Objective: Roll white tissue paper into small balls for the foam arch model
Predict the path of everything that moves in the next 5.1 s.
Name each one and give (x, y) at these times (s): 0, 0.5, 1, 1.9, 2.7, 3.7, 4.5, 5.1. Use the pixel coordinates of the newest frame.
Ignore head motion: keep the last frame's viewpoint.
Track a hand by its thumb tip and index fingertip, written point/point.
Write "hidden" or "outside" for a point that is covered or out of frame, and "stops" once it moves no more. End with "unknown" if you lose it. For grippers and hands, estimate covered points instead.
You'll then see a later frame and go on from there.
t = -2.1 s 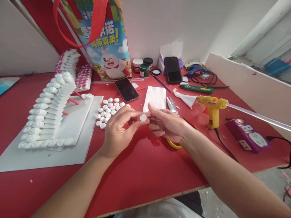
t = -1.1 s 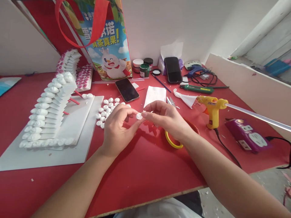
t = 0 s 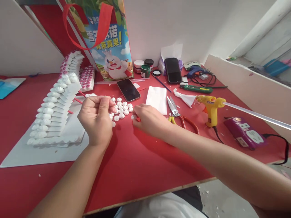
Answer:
small white tissue ball: (134, 117) (128, 116) hidden hidden hidden hidden hidden hidden
white tissue sheet: (157, 99) (157, 99) (157, 99) (156, 99) (156, 93) (154, 121) (158, 124) (153, 124)
left hand: (108, 95)/(108, 101) (110, 96)/(110, 101) (130, 104)/(126, 111) (141, 114)/(144, 107) (141, 106)/(146, 110) (142, 110)/(143, 109) (134, 110)/(142, 108) (140, 111)/(141, 110)
right hand: (136, 118)/(136, 120) (132, 118)/(131, 115) (159, 91)/(165, 102) (155, 111)/(157, 113) (161, 94)/(163, 95) (151, 113)/(150, 107) (157, 108)/(154, 108) (153, 117)/(146, 105)

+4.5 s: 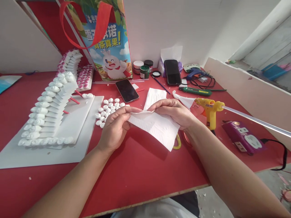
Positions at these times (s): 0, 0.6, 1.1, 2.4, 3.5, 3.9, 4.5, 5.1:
white tissue sheet: (156, 127) (150, 126) (153, 134) (151, 137) (78, 166) (73, 167) (114, 151) (154, 134)
left hand: (131, 112)/(139, 110) (137, 113)/(138, 112) (149, 123)/(149, 125) (142, 114)/(138, 127) (74, 116)/(96, 135) (70, 117)/(97, 129) unknown
right hand: (154, 110)/(151, 110) (150, 120)/(143, 107) (141, 120)/(140, 114) (140, 119)/(142, 119) (139, 126)/(137, 125) (130, 139)/(118, 140) (127, 192)/(132, 209) (141, 104)/(140, 116)

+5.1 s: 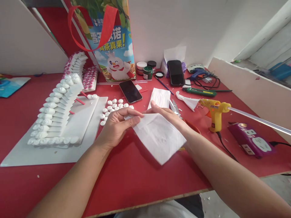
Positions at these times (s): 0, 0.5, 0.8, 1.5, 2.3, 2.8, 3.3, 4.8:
white tissue sheet: (158, 136) (159, 134) (159, 127) (159, 128) (154, 128) (159, 129) (160, 133) (151, 121)
left hand: (142, 117)/(140, 115) (148, 120)/(148, 117) (142, 117)/(146, 112) (144, 119)/(143, 127) (144, 115)/(144, 121) (141, 119)/(143, 120) (145, 122)/(143, 123) (139, 120)/(143, 125)
right hand: (145, 105)/(144, 117) (148, 126)/(149, 125) (152, 120)/(149, 115) (160, 121)/(150, 120) (152, 122)/(146, 124) (156, 118)/(151, 116) (144, 130)/(150, 136) (146, 121)/(151, 126)

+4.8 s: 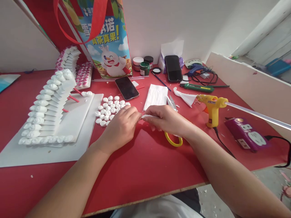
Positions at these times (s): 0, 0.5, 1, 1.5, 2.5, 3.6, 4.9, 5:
white tissue sheet: (148, 117) (164, 129) (171, 138) (146, 119) (151, 116) (159, 140) (160, 137) (160, 137)
left hand: (136, 117)/(140, 122) (134, 118)/(139, 124) (140, 119)/(138, 128) (141, 118)/(137, 127) (139, 114)/(141, 121) (138, 114)/(132, 125) (141, 113)/(148, 114) (140, 113)/(147, 113)
right hand: (143, 118)/(148, 122) (143, 120)/(149, 123) (146, 122)/(147, 125) (148, 121)/(147, 124) (146, 119)/(147, 121) (142, 117)/(145, 121) (142, 112)/(142, 117) (142, 112)/(142, 117)

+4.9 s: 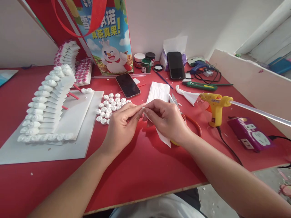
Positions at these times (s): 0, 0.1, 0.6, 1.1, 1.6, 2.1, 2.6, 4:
white tissue sheet: (162, 136) (162, 136) (164, 135) (164, 141) (156, 128) (159, 131) (156, 135) (156, 127)
left hand: (143, 111)/(150, 112) (142, 111)/(149, 111) (146, 113)/(150, 111) (144, 111)/(149, 115) (139, 109)/(143, 114) (139, 109)/(143, 116) (140, 110)/(145, 109) (138, 108)/(141, 111)
right hand: (145, 110)/(145, 115) (144, 110)/(144, 115) (145, 109)/(145, 115) (146, 111)/(146, 117) (144, 104)/(145, 110) (138, 108)/(146, 111) (143, 110)/(146, 113) (141, 108)/(146, 112)

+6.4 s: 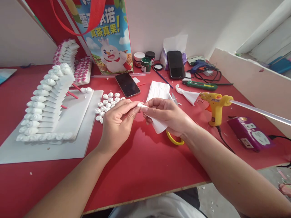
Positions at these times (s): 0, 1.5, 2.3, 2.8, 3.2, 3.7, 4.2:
white tissue sheet: (156, 122) (152, 119) (143, 107) (154, 119) (141, 105) stops
left hand: (140, 107)/(145, 107) (138, 107)/(146, 106) (141, 107)/(147, 107) (140, 108)/(148, 107) (141, 107)/(147, 108) (141, 109)/(149, 102) (143, 110)/(150, 105)
right hand: (138, 112)/(146, 110) (149, 95)/(144, 110) (142, 109)/(147, 115) (145, 101)/(141, 112) (138, 106)/(149, 120) (142, 107)/(152, 121) (144, 108)/(145, 116)

